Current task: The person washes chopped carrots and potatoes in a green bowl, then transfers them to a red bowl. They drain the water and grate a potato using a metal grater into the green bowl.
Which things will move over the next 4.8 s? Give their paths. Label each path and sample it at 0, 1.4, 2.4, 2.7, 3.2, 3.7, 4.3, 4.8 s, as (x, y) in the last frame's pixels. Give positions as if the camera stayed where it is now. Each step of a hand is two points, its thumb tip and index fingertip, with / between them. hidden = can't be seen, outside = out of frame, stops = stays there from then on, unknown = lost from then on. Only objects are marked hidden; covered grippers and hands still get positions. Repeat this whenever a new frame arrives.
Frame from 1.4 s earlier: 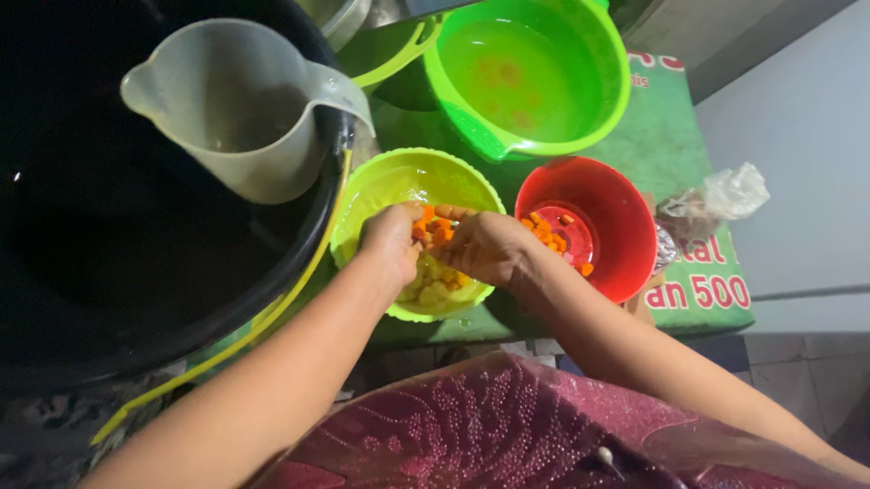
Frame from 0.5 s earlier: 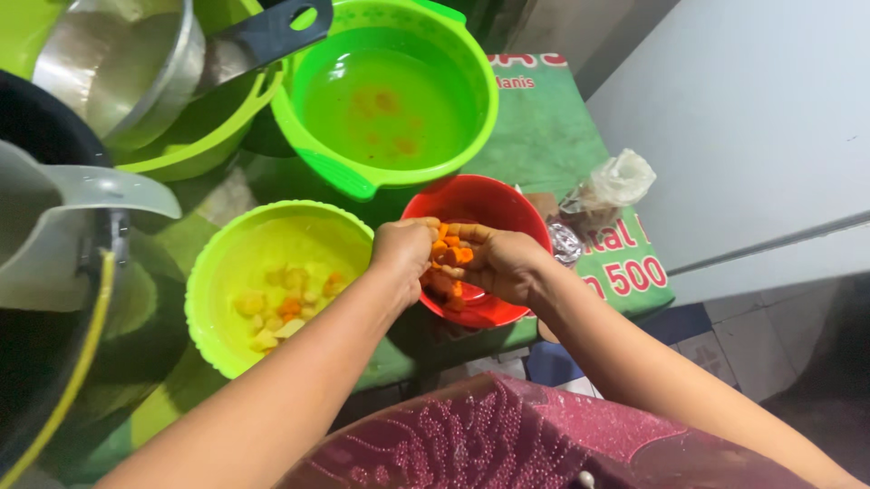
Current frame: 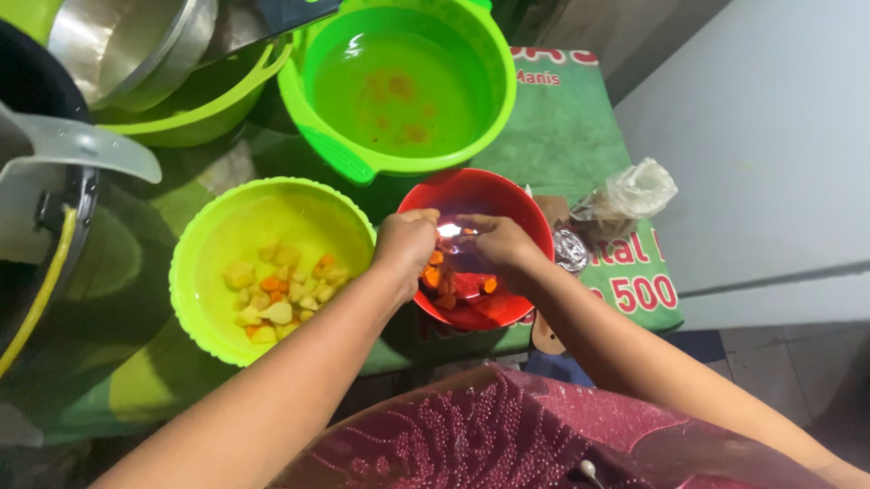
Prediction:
left hand: (434, 217)/(443, 217) (307, 264)/(300, 242) (279, 258)/(286, 244) (292, 277)/(293, 262) (278, 256)/(281, 246) (296, 261)/(304, 243) (284, 261)/(281, 247) (295, 272)/(302, 270)
right hand: (461, 242)/(445, 224) (322, 263)/(318, 239) (323, 256)/(308, 248) (304, 306)/(293, 269) (339, 255)/(322, 244) (353, 233)/(339, 243) (328, 271)/(317, 255) (318, 283)/(314, 275)

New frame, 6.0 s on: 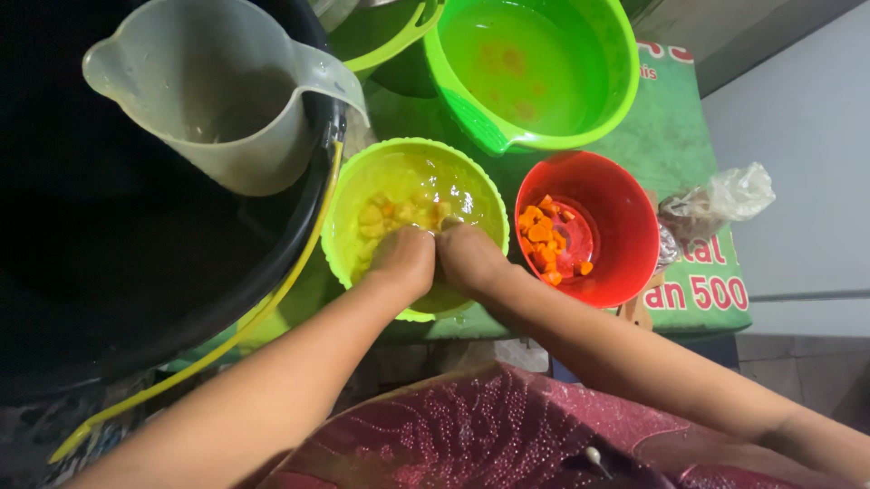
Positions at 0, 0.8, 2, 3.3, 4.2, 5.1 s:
handful of chopped carrots: hidden hidden (482, 221) (545, 215) hidden hidden
left hand: (416, 256)/(421, 254) (417, 257)/(416, 247) (488, 184)/(490, 184) (521, 198)/(531, 183) (390, 216)/(378, 207) (388, 217)/(397, 205)
right hand: (439, 257)/(439, 253) (436, 275)/(445, 265) (498, 224)/(487, 217) (586, 186)/(550, 195) (404, 258)/(429, 211) (434, 209)/(419, 219)

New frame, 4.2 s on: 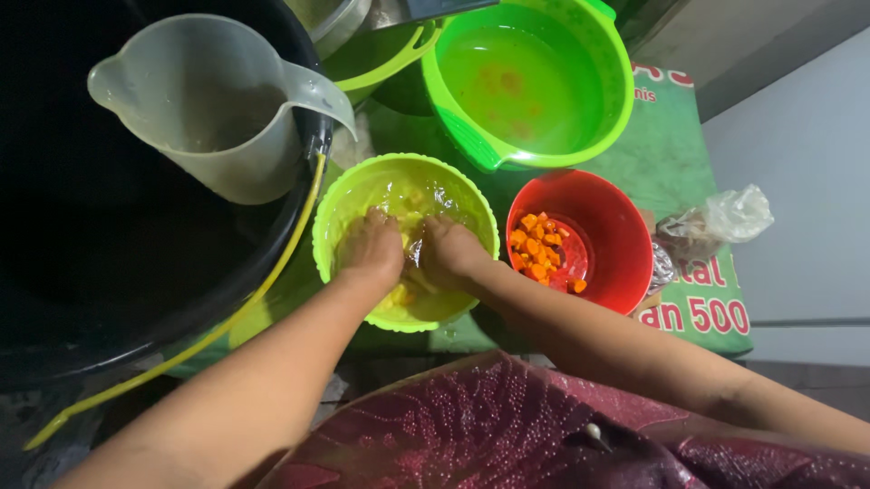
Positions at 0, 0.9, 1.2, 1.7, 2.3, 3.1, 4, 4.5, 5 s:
handful of chopped carrots: hidden (435, 239) (446, 202) hidden hidden hidden hidden (412, 252) (417, 233)
left hand: (391, 225)/(380, 217) (390, 226)/(399, 215) (381, 214)/(383, 203) (388, 276)/(380, 259) (400, 271)/(395, 263) (395, 276)/(400, 269) (394, 282)/(391, 269) (410, 247)/(411, 240) (395, 213)/(402, 208)
right hand: (405, 266)/(429, 221) (432, 217)/(419, 228) (434, 218)/(436, 207) (409, 283)/(414, 278) (420, 269)/(422, 265) (423, 284)/(414, 280) (415, 288)/(421, 282) (421, 259)/(417, 263) (438, 236)/(425, 222)

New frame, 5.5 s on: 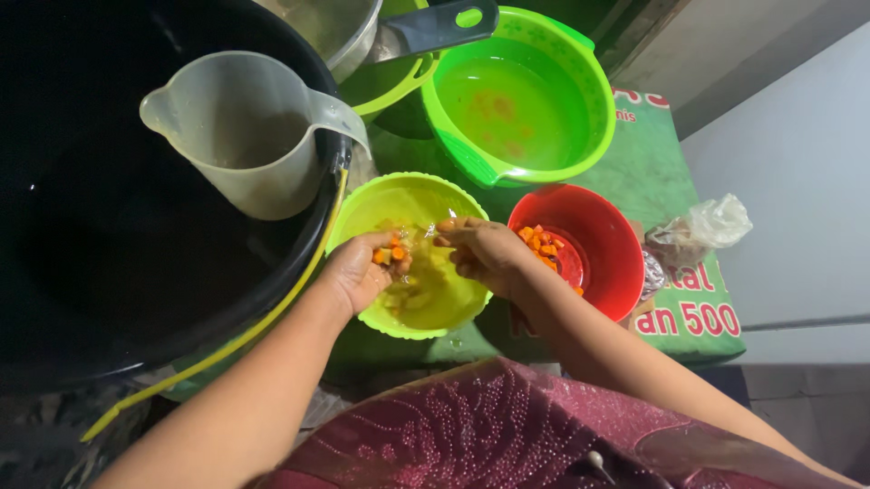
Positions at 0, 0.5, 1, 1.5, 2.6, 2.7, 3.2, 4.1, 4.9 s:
handful of chopped carrots: (396, 251) hidden hidden hidden (474, 272) (476, 275) (470, 277) (437, 244) (458, 245)
left hand: (394, 236)/(398, 231) (381, 244)/(379, 231) (386, 254)/(384, 249) (395, 293)/(392, 289) (377, 312)/(385, 305) (381, 310)/(391, 305) (395, 322)/(399, 315) (445, 221)/(448, 218) (458, 228)/(468, 217)
right hand: (442, 229)/(435, 227) (419, 262)/(414, 256) (425, 247)/(422, 242) (406, 246)/(419, 242) (478, 248)/(468, 251) (479, 251)/(466, 255) (471, 255)/(461, 258) (440, 215)/(427, 226) (467, 215)/(449, 221)

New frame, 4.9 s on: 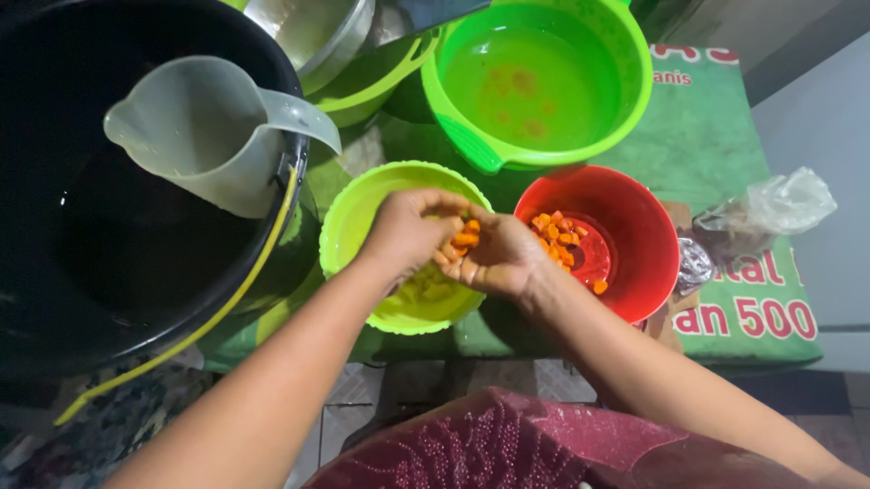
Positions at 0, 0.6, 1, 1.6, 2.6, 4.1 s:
handful of chopped carrots: (465, 238) (553, 248) (547, 238) stops
handful of chopped potatoes: (424, 285) (424, 285) (424, 285) (403, 257) (406, 245) (405, 241)
left hand: (457, 222)/(469, 210) (417, 220)/(420, 212) (413, 257)/(396, 209) (398, 285)/(394, 223) (414, 278)/(404, 209) (409, 233)/(407, 216)
right hand: (473, 206)/(452, 213) (594, 192)/(559, 196) (450, 240)/(453, 203) (414, 277)/(410, 215) (431, 296)/(418, 210) (450, 244)/(433, 215)

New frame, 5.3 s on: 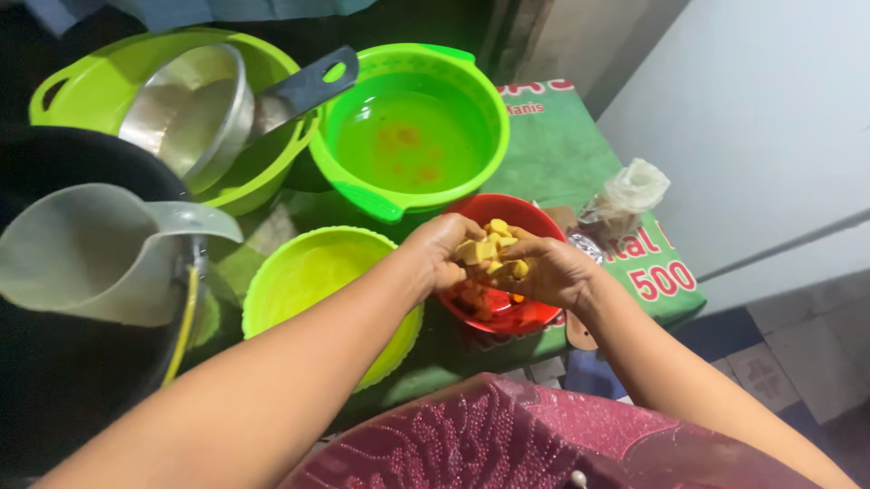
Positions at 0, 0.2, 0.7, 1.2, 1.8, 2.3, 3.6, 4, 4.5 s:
handful of chopped potatoes: (492, 250) (525, 255) (520, 259) (521, 257) (476, 277) stops
handful of chopped potatoes: hidden hidden hidden hidden (304, 333) (326, 323) (344, 359) (350, 291) (488, 245)
left hand: (484, 232)/(492, 228) (510, 235)/(515, 235) (503, 241)/(511, 244) (508, 223)/(518, 239) (392, 252)/(398, 245) (313, 343)/(307, 315) (337, 367)/(345, 355) (348, 283)/(350, 278) (475, 217)/(486, 221)
right hand: (509, 254)/(493, 227) (530, 254)/(518, 242) (525, 261)/(518, 253) (529, 250)/(522, 236) (455, 229)/(445, 205) (339, 339)/(326, 297) (370, 363)/(357, 357) (376, 290)/(356, 277) (504, 233)/(485, 226)

